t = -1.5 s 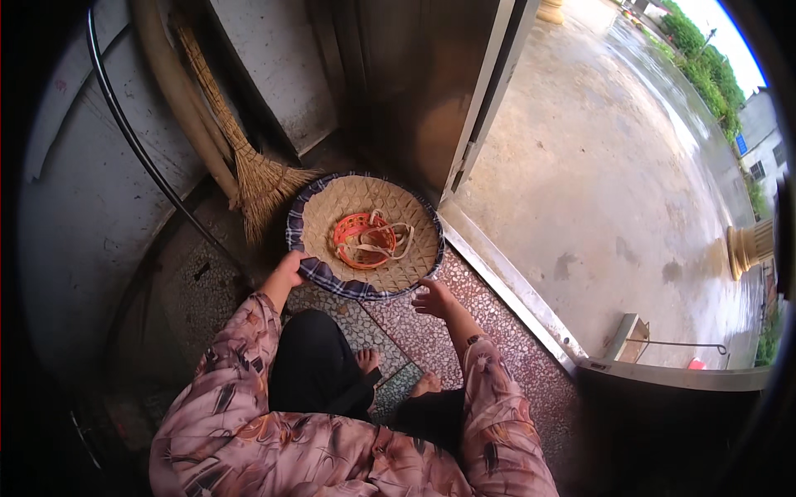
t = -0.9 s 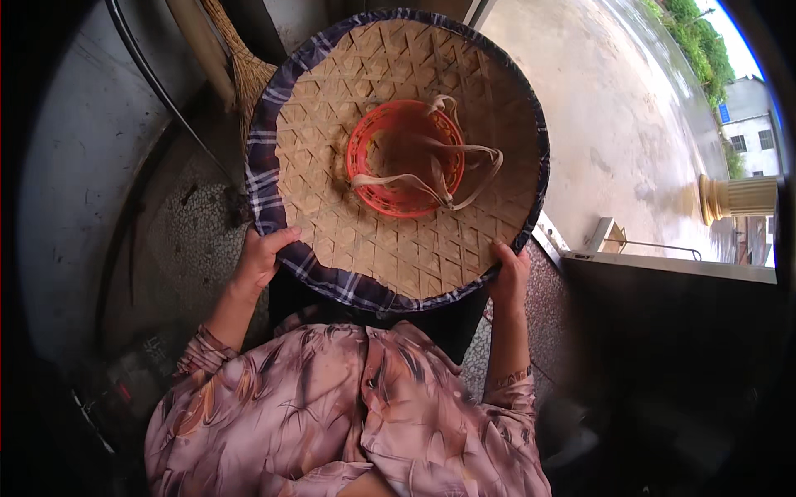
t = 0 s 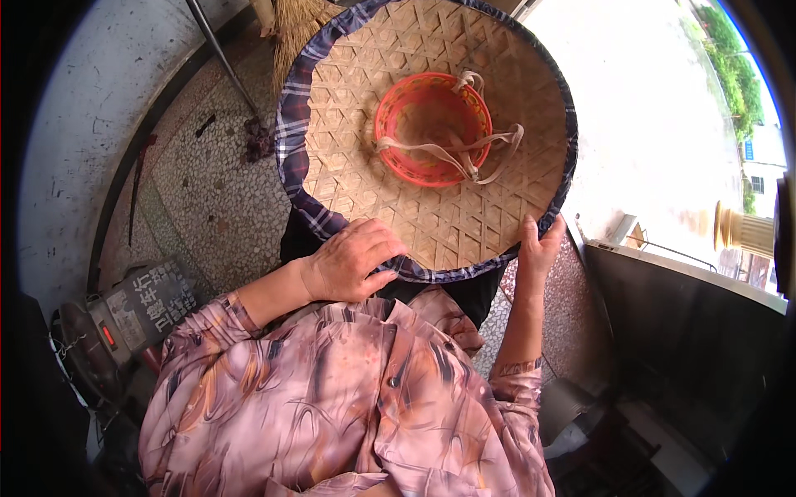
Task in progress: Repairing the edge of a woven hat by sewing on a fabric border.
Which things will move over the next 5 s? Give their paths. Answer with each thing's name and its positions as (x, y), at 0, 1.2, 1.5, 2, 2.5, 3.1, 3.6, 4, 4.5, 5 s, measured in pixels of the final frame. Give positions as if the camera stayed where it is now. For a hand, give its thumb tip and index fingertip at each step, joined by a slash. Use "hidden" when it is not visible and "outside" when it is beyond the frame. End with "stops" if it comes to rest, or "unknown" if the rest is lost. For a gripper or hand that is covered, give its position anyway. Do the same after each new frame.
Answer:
left hand: (389, 278)/(402, 254) (390, 275)/(411, 250) (397, 271)/(420, 244) (393, 267)/(409, 245) (401, 257)/(425, 234) (375, 290)/(388, 269) (378, 293)/(385, 281) (387, 297)/(382, 287) (375, 279)/(372, 278) (370, 271)/(362, 273)
right hand: (529, 222)/(540, 209) (420, 278)/(417, 271) (418, 276)/(414, 267) (397, 290)/(398, 277) (408, 292)/(407, 275) (406, 298)/(408, 280) (406, 296)/(408, 284) (407, 300)/(406, 293) (413, 294)/(415, 275) (419, 302)/(416, 283)

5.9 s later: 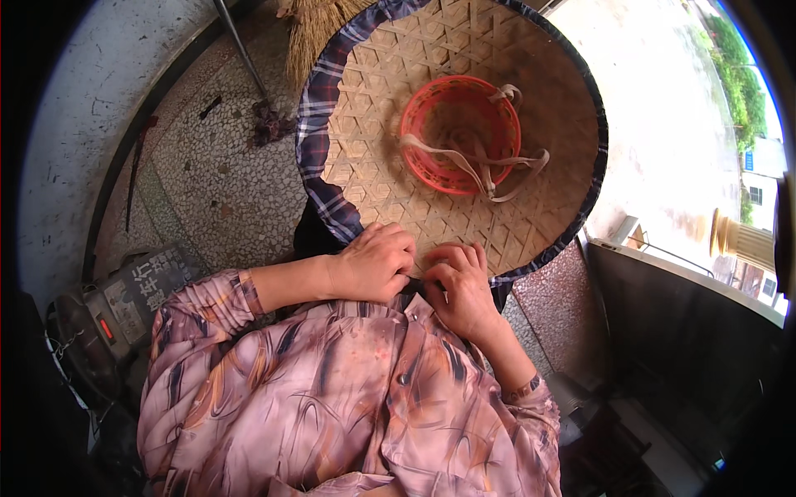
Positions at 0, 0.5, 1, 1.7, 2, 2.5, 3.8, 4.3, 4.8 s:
woven bamboo hat with plaid fabric border: (454, 137) (456, 133) (458, 97) (457, 102) (456, 102) (456, 102) (454, 102) (455, 101) (461, 99)
left hand: (402, 280)/(398, 275) (401, 263)/(398, 262) (413, 236)/(409, 232) (387, 238)/(400, 216) (389, 239)/(395, 225) (391, 242)/(401, 228) (386, 234)/(398, 220) (390, 235)/(394, 229) (392, 222)/(389, 219)
right hand: (432, 285)/(430, 273) (461, 281)/(458, 263) (432, 252)/(435, 233) (420, 246)/(424, 237) (415, 246)/(417, 237) (413, 243)/(412, 233) (408, 238)/(406, 228) (413, 250)/(415, 230) (417, 237)/(417, 222)

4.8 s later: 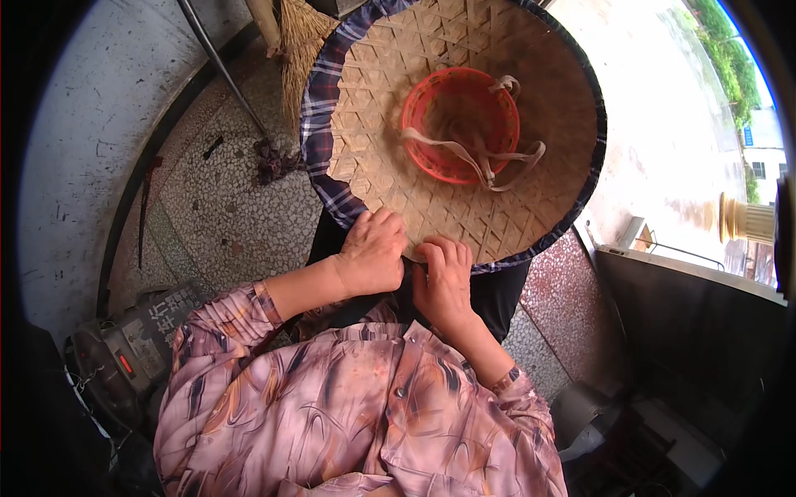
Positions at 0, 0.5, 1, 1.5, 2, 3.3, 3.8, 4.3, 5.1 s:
woven bamboo hat with plaid fabric border: (455, 129) (455, 129) (456, 129) (452, 121) (442, 121) (436, 121) (438, 120) (441, 115) (445, 115)
sewing needle with thread: hidden hidden hidden hidden (570, 236) hidden hidden hidden (448, 255)
left hand: (399, 256)/(396, 252) (396, 257)/(405, 229) (397, 266)/(412, 271) (434, 258)/(445, 261) (430, 263)/(438, 265) (413, 257)/(422, 263) (415, 258)/(424, 264) (425, 255)/(429, 265) (429, 254)/(434, 261)
right hand: (424, 268)/(423, 254) (418, 294)/(402, 264) (420, 291)/(413, 256) (492, 204)/(492, 191) (589, 237)/(576, 221) (448, 263)/(445, 250) (444, 260)/(443, 253) (437, 253)/(437, 243) (457, 259)/(457, 254)

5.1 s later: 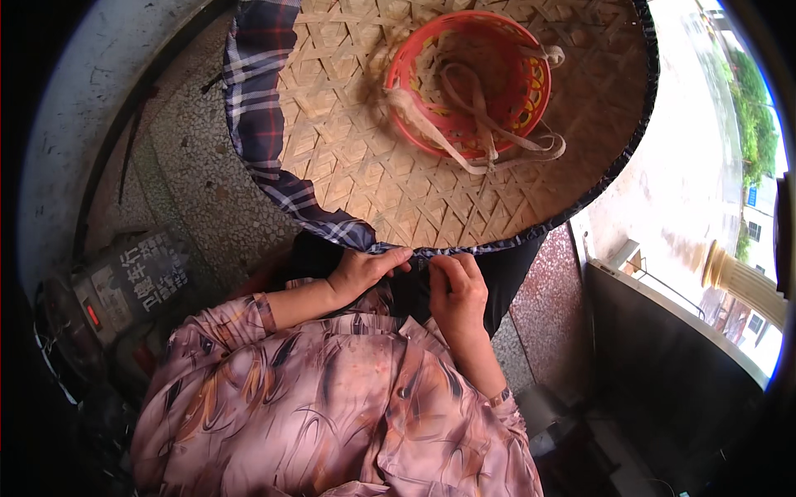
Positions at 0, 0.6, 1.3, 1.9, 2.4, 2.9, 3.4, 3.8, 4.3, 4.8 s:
left hand: (404, 255)/(409, 262) (405, 258)/(406, 266) (407, 253)/(408, 265) (406, 258)/(409, 266) (406, 263)/(411, 265) (409, 274)/(410, 267) (415, 271)/(416, 271) (416, 266)/(416, 270) (418, 258)/(416, 265) (424, 258)/(423, 256)
right hand: (435, 266)/(436, 261) (431, 268)/(431, 261) (430, 266)/(428, 258) (432, 268)/(431, 261) (431, 269)/(430, 262) (433, 275)/(433, 278) (433, 271)/(432, 265) (434, 271)/(439, 267) (421, 247)/(431, 243) (421, 248)/(430, 242)

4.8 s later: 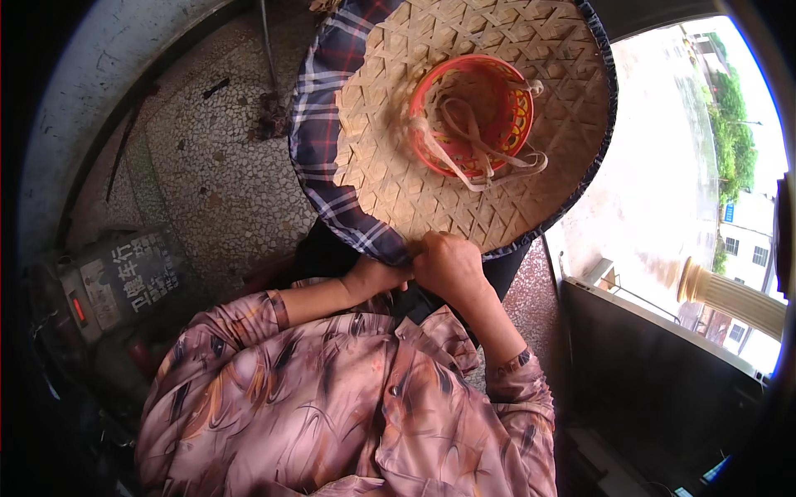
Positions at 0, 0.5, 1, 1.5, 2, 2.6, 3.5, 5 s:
sewing needle with thread: hidden (430, 231) (500, 247) (438, 240) (414, 264) (409, 263) hidden hidden
left hand: (421, 268)/(419, 267) (416, 258)/(413, 264) (407, 249)/(405, 264) (393, 247)/(395, 251) (394, 246)/(393, 248) (394, 246)/(396, 251) (394, 250)/(397, 252) (411, 263)/(405, 266)
right hand: (419, 259)/(426, 254) (443, 210)/(439, 214) (509, 253)/(504, 237) (434, 238)/(435, 237) (420, 273)/(423, 270) (415, 271)/(416, 266) (408, 266)/(411, 263) (420, 246)/(426, 249)

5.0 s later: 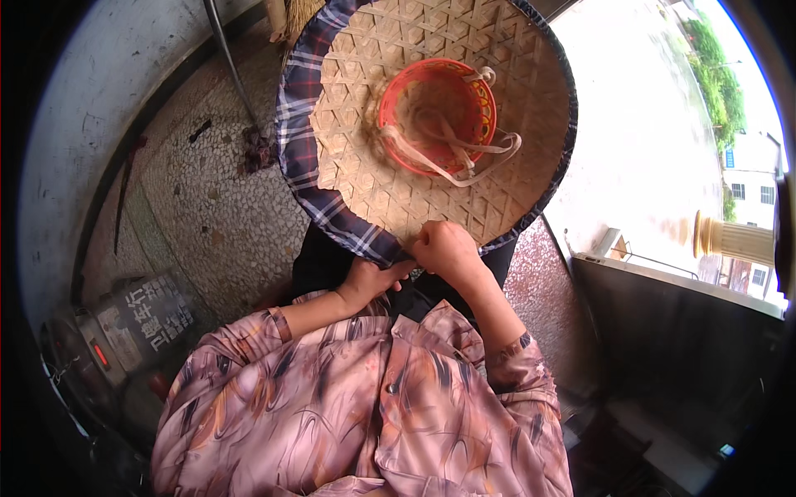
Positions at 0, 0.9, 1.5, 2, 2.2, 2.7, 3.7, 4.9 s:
sewing needle with thread: hidden (413, 218) (434, 212) (422, 210) (418, 209) (430, 257) (429, 256) (437, 183)
right hand: (418, 246)/(425, 248) (415, 218)/(419, 222) (437, 207)/(436, 211) (394, 186)/(394, 187) (423, 207)/(420, 206) (436, 260)/(436, 258) (438, 260)/(439, 257) (438, 186)/(435, 187)

